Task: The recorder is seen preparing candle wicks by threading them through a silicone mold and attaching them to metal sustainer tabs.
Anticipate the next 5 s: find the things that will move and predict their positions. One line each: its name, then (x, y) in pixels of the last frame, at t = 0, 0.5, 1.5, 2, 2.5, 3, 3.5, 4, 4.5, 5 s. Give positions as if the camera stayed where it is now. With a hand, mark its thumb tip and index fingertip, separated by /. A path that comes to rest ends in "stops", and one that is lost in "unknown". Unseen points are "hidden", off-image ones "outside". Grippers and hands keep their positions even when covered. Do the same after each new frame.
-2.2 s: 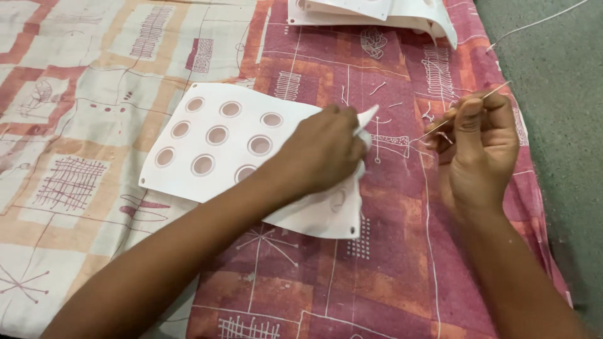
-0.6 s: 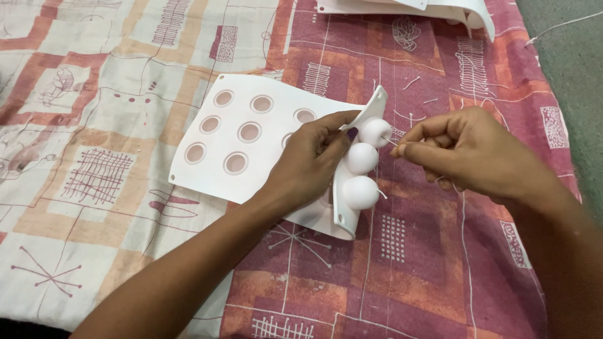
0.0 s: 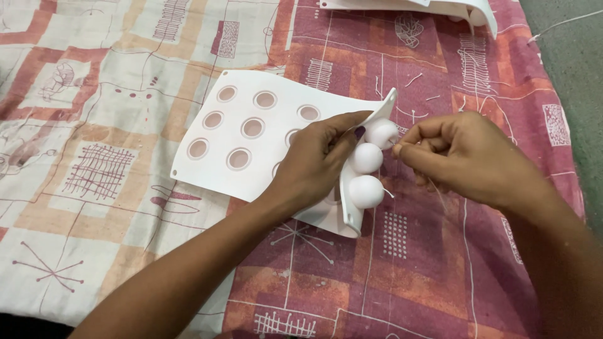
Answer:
white silicone mold with round cavities: (285, 151) (284, 150) (290, 155) (294, 154) stops
long thin metal needle: (394, 144) hidden hidden (337, 122) (348, 116) (401, 115) (396, 95) (413, 109) (398, 101) (391, 97)
white wick string: (437, 192) (425, 177) (441, 150) (417, 151) (421, 131) (425, 136) stops
left hand: (356, 134)/(370, 114) (358, 133)/(372, 112) (370, 131)/(375, 114) (302, 116)/(309, 112) (338, 126)/(338, 129) (393, 144)/(387, 136) (376, 133)/(371, 127) (391, 142)/(383, 133) (373, 134)/(369, 127) (370, 131)/(363, 125)
right hand: (400, 154)/(407, 167) (405, 151)/(408, 144) (389, 153)/(396, 117) (392, 155)/(401, 120) (397, 153)/(402, 119) (398, 154)/(405, 120) stops

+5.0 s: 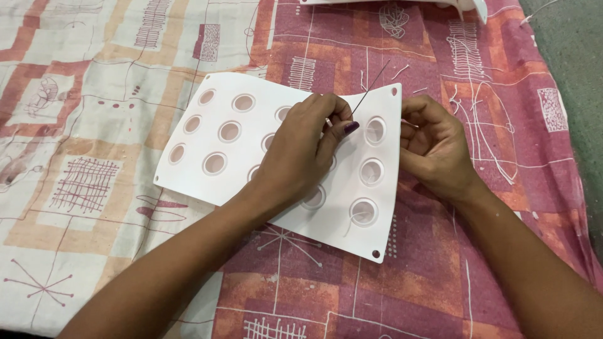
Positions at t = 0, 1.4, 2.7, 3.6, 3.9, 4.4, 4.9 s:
long thin metal needle: (369, 89) (500, 93) (543, 93) (399, 132) (396, 140) hidden hidden
short white wick piece: hidden (412, 72) (414, 77) (343, 147) (339, 151) (352, 168) (357, 159)
left hand: (351, 126)/(343, 120) (405, 83)/(398, 78) (421, 62)/(410, 62) (334, 143)/(335, 117) (327, 143)/(332, 125) (340, 174)/(351, 152) (341, 171)/(348, 155)
right hand: (385, 146)/(391, 114) (505, 102)/(505, 97) (535, 99)/(527, 100) (366, 153)/(362, 152) (360, 162)/(359, 157) (358, 181)/(358, 166) (368, 167)/(368, 161)

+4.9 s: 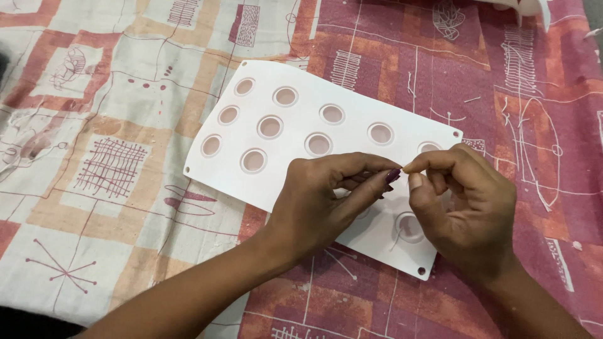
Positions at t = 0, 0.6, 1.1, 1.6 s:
left hand: (385, 181)/(395, 164) (387, 183)/(396, 172) (391, 187)/(397, 175) (392, 193)/(389, 183)

